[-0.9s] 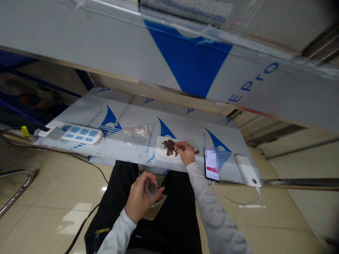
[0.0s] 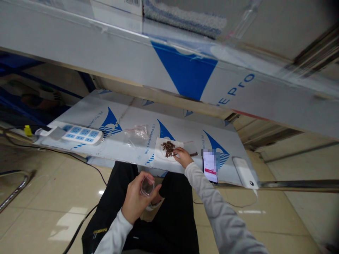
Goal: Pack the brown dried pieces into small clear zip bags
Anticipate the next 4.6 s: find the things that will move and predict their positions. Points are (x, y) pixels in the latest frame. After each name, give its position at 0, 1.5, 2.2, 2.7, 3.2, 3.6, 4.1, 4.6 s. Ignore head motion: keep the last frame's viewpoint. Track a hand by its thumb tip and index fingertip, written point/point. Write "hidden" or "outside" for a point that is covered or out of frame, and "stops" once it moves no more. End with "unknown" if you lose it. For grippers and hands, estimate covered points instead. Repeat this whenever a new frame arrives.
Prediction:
small clear zip bag: (147, 186) (151, 189) (148, 187) (150, 187) (152, 188) (151, 188) (155, 184) (157, 185)
left hand: (158, 185)/(152, 182) (155, 192)/(156, 187) (156, 185)/(151, 183) (159, 186)/(153, 183) (161, 189)/(157, 184) (160, 200)/(153, 179) (153, 187)/(153, 186) (155, 190)/(154, 187)
right hand: (174, 156)/(172, 154) (149, 193)/(145, 194) (172, 157)/(173, 155) (172, 156)/(172, 155) (159, 184)/(158, 183) (159, 193)/(157, 193) (161, 188)/(159, 184) (162, 188)/(161, 186)

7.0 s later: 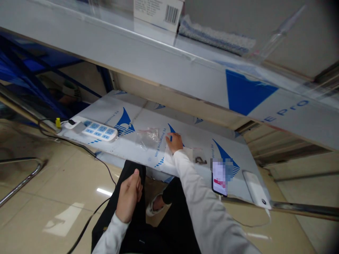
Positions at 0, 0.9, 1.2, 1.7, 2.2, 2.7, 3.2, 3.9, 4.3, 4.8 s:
small clear zip bag: hidden (164, 188) (173, 195) (170, 199) (170, 193) (170, 197) (171, 203) (159, 193) (158, 191) (162, 194)
left hand: (139, 171)/(136, 188) (171, 197)/(171, 193) (173, 204)/(175, 199) (171, 194)/(167, 197) (170, 189)/(165, 194) (170, 190)/(166, 196) (180, 205)/(178, 192) (172, 196)/(165, 185) (171, 192)/(164, 182) (173, 196)/(170, 186)
right hand: (168, 138)/(168, 135) (171, 203)/(167, 195) (177, 199)/(171, 191) (180, 204)/(177, 205) (183, 199)/(182, 199) (181, 202)/(175, 195) (171, 207)/(169, 202) (181, 161)/(179, 158) (183, 161)/(182, 158) (165, 195)/(164, 192)

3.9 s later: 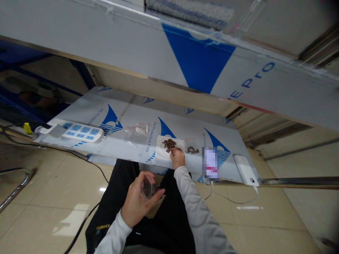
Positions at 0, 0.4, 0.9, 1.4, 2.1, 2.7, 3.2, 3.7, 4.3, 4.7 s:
small clear zip bag: (147, 188) (146, 186) (148, 189) (140, 190) (142, 187) (149, 195) (146, 190) (141, 185) (148, 201) (156, 192)
left hand: (161, 189)/(154, 179) (160, 185)/(153, 176) (161, 189)/(157, 180) (158, 190)/(150, 179) (157, 187)/(150, 177) (159, 195)/(158, 182) (160, 189)/(153, 180) (156, 184)/(150, 177) (152, 186)/(161, 174) (152, 165)/(167, 168)
right hand: (173, 153)/(171, 150) (173, 152)/(172, 150) (151, 190)/(150, 187) (174, 154)/(174, 151) (174, 152)/(171, 150) (148, 200)/(145, 194) (171, 153)/(171, 150) (170, 152)/(167, 150) (151, 175)/(144, 176) (161, 187)/(165, 183)

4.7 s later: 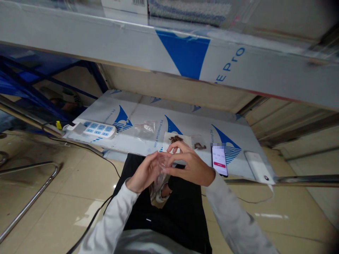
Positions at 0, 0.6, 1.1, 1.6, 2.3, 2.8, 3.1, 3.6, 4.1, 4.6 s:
small clear zip bag: (160, 173) (167, 173) (166, 175) (166, 178) (180, 175) (193, 168) (200, 143) stops
small clear zip bag: hidden hidden hidden hidden hidden hidden hidden hidden (150, 128) (161, 164)
left hand: (158, 153)/(172, 157) (162, 170)/(163, 171) (165, 173)/(165, 171) (168, 175)/(169, 175) (176, 174)/(179, 173) (169, 167)/(172, 168) (162, 168)/(165, 169) (144, 167)/(148, 170) (129, 171)/(135, 171) (162, 168)/(164, 166)
right hand: (166, 171)/(170, 170) (173, 171)/(170, 169) (173, 173)/(171, 173) (174, 173)/(170, 174) (187, 176)/(185, 176) (198, 157)/(195, 160) (202, 137)/(203, 135) (174, 125)/(172, 121) (155, 124)/(155, 124) (163, 176)/(163, 173)

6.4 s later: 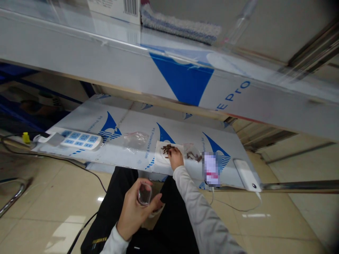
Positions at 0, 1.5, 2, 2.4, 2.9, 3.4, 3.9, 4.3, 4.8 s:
small clear zip bag: (145, 194) (141, 197) (141, 190) (142, 190) (146, 194) (143, 193) (143, 193) (148, 195) (156, 197)
left hand: (158, 193)/(150, 186) (152, 189)/(152, 187) (153, 185)/(148, 187) (153, 185)/(149, 186) (156, 191)/(155, 189) (154, 189)/(150, 189) (153, 189)/(149, 190) (155, 196)/(157, 191) (151, 196)/(151, 193)
right hand: (170, 152)/(168, 152) (145, 190)/(138, 188) (168, 158)/(167, 158) (176, 152)/(175, 151) (152, 195)/(150, 194) (164, 166)/(162, 165) (172, 153)/(172, 154) (152, 201)/(149, 203) (166, 195)/(164, 189)

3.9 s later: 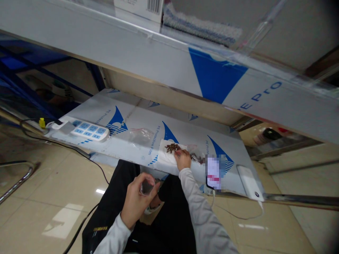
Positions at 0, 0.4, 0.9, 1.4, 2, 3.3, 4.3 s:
small clear zip bag: (147, 187) (152, 190) (160, 193) (158, 203) (160, 199) (166, 195) (202, 156)
left hand: (157, 185)/(153, 186) (158, 192)/(160, 188) (156, 191)/(155, 188) (157, 195)/(157, 193) (158, 196)/(158, 196) (160, 194)/(160, 190) (143, 157)/(140, 153)
right hand: (176, 153)/(176, 153) (156, 196)/(153, 197) (170, 192)/(168, 185) (160, 193)/(159, 193) (167, 193)/(163, 193) (172, 194)/(166, 192) (206, 166)/(207, 160)

